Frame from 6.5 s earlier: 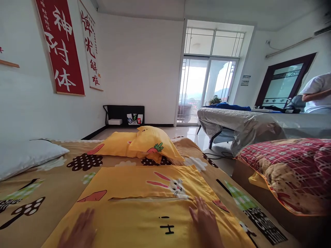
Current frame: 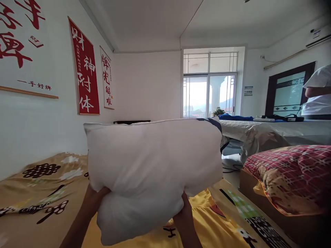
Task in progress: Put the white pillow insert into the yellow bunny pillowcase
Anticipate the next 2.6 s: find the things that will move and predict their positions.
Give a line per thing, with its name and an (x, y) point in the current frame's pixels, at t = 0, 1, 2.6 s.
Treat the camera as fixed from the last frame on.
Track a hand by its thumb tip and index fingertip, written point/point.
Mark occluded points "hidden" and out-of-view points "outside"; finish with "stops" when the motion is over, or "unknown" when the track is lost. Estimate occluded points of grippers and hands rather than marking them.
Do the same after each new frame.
white pillow insert: (153, 172) (159, 178) (204, 177)
left hand: (116, 181)/(114, 176) (131, 213)/(135, 197) (152, 178)/(150, 182)
right hand: (179, 187)/(170, 183) (156, 149)/(156, 140) (165, 200)/(166, 187)

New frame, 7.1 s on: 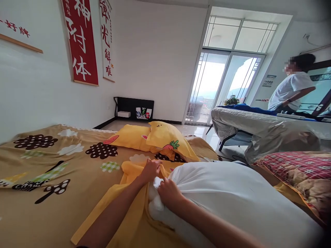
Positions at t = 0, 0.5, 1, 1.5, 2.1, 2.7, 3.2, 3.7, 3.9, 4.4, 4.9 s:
white pillow insert: (233, 203) (238, 206) (227, 212) (234, 180) (235, 201) (235, 202) (248, 196) (257, 197) (248, 205) (243, 209) (225, 201)
yellow bunny pillowcase: (132, 210) (138, 217) (124, 209) (129, 209) (136, 209) (131, 203) (138, 204) (141, 201) (142, 197) (137, 201) (144, 214)
left hand: (159, 166)/(163, 164) (145, 179)/(150, 172) (147, 204)/(147, 207) unknown
right hand: (160, 189)/(160, 191) (163, 189)/(157, 173) outside/(168, 240) (173, 179)/(164, 180) (171, 212)/(168, 208) (186, 230)/(175, 212) (200, 196)/(183, 190) (194, 197)/(178, 195) (198, 227)/(193, 221) (188, 237)/(180, 217) (190, 247)/(188, 234)

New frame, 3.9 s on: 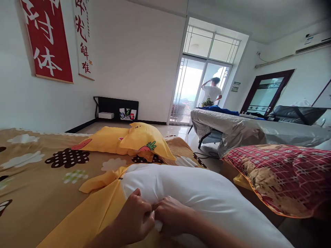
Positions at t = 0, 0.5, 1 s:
white pillow insert: (207, 200) (202, 205) (186, 200)
yellow bunny pillowcase: (98, 210) (89, 216) (102, 229)
left hand: (150, 214)/(142, 224) (141, 216)/(145, 217) outside
right hand: (161, 232)/(158, 226) (149, 245)/(144, 224) outside/(149, 242)

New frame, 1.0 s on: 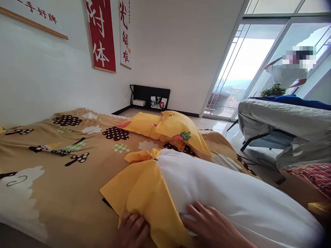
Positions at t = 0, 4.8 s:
yellow bunny pillowcase: (144, 193) (142, 203)
left hand: (143, 229)/(149, 225) (123, 202)/(122, 197)

